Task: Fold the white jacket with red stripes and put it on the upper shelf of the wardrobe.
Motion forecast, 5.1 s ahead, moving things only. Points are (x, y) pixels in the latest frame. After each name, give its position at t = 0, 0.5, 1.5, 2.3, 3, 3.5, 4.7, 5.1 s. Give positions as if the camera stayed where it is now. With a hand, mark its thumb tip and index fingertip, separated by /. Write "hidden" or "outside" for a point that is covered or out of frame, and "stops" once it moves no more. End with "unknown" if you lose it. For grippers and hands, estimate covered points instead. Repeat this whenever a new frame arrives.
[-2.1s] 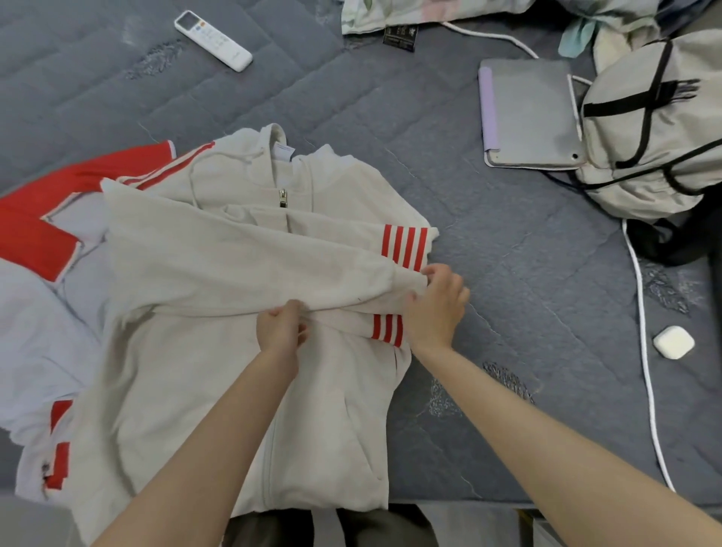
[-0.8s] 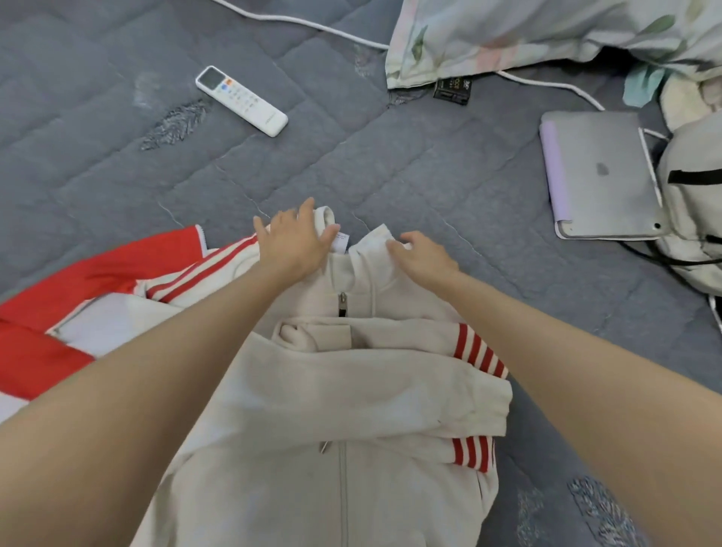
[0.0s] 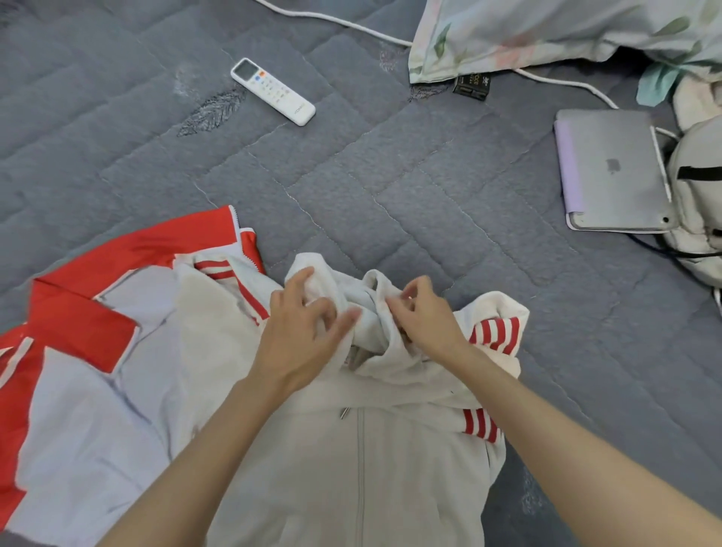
white hooded jacket with red stripes: (350, 412) (352, 394) (356, 391) (350, 407) (351, 411) (352, 409) (347, 419) (348, 410)
left hand: (358, 311)/(335, 328) (327, 271)/(316, 274) (277, 335)/(310, 319) (332, 267)/(352, 286) (339, 266)/(335, 303) (272, 274)/(277, 273) (301, 345)/(275, 298) (339, 355)/(331, 318)
right hand: (389, 293)/(400, 298) (388, 263)/(391, 254) (451, 314)/(433, 304) (456, 317)/(464, 311) (429, 288)/(426, 299) (454, 291)/(452, 303) (433, 356)/(436, 309) (376, 357)/(380, 316)

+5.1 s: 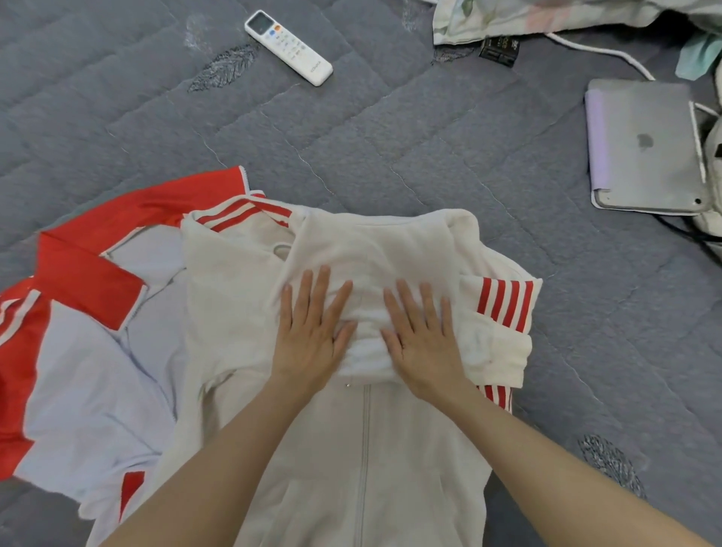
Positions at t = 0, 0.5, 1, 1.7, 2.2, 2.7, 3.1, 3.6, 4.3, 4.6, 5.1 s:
white hooded jacket with red stripes: (355, 378) (355, 368) (356, 397) (386, 359) (360, 405) (352, 417) (353, 473) (353, 503) (343, 452) (358, 444) (347, 457)
left hand: (348, 322)/(341, 286) (333, 266)/(335, 189) (314, 278)/(310, 260) (330, 148)/(358, 134) (253, 379)/(264, 357) (241, 439)/(254, 388) outside/(223, 515) outside/(308, 489) (401, 374)/(405, 333) (400, 357)/(406, 321) (302, 350)/(296, 307)
right hand: (386, 327)/(391, 286) (405, 289)/(403, 202) (433, 287)/(421, 279) (563, 194)/(538, 172) (423, 426)/(425, 378) (427, 487)/(420, 443) outside/(418, 523) outside/(433, 518) (490, 360)/(490, 372) (555, 379)/(549, 388) (435, 384)/(428, 360)

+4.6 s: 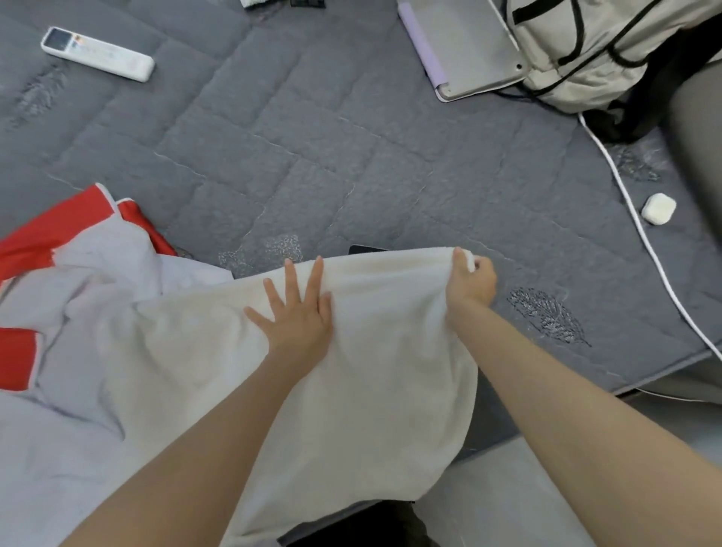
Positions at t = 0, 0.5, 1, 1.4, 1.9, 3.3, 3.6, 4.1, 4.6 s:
white hooded jacket with red stripes: (316, 383) (300, 391) (270, 400) (269, 412) (243, 438) (388, 370) (398, 366) (387, 362) (388, 364)
left hand: (322, 291)/(314, 258) (217, 317)/(196, 281) (72, 337)/(88, 354) (176, 407)/(150, 414) (100, 455)/(113, 494) (482, 377)/(462, 376) (455, 376)/(450, 366) (394, 368)/(375, 333) (360, 334)/(308, 328)
right hand: (458, 250)/(459, 261) (355, 295)/(342, 279) (194, 316)/(170, 298) (128, 338)/(131, 293) (113, 337)/(63, 324) (474, 283)/(456, 289) (468, 279)/(453, 286) (405, 333)/(390, 298) (414, 337)/(445, 289)

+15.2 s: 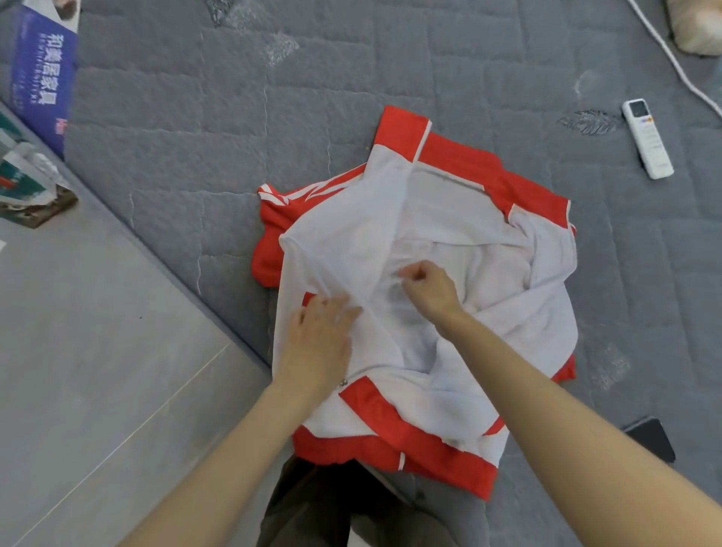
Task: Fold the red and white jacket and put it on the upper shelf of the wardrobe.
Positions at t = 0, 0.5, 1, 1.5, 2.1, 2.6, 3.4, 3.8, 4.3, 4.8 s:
red and white zip jacket: (417, 310) (423, 306) (437, 333) (431, 343) (429, 355) (430, 368) (429, 380) (427, 381) (426, 377) (423, 373)
left hand: (347, 332)/(358, 298) (412, 435)/(394, 443) (384, 466)/(397, 479) (382, 456)/(381, 461) (389, 473)/(389, 473) (400, 495)/(395, 503) (400, 499)/(395, 520) (392, 507)/(388, 516) (391, 507)/(384, 517) (385, 518)/(381, 516)
right hand: (407, 282)/(399, 277) (445, 413)/(440, 406) (464, 489)/(453, 475) (392, 494)/(391, 487) (425, 512)/(423, 508) (414, 517)/(411, 507) (406, 525)/(404, 520) (403, 526)/(408, 529) (397, 519)/(394, 530) (386, 536)/(388, 539)

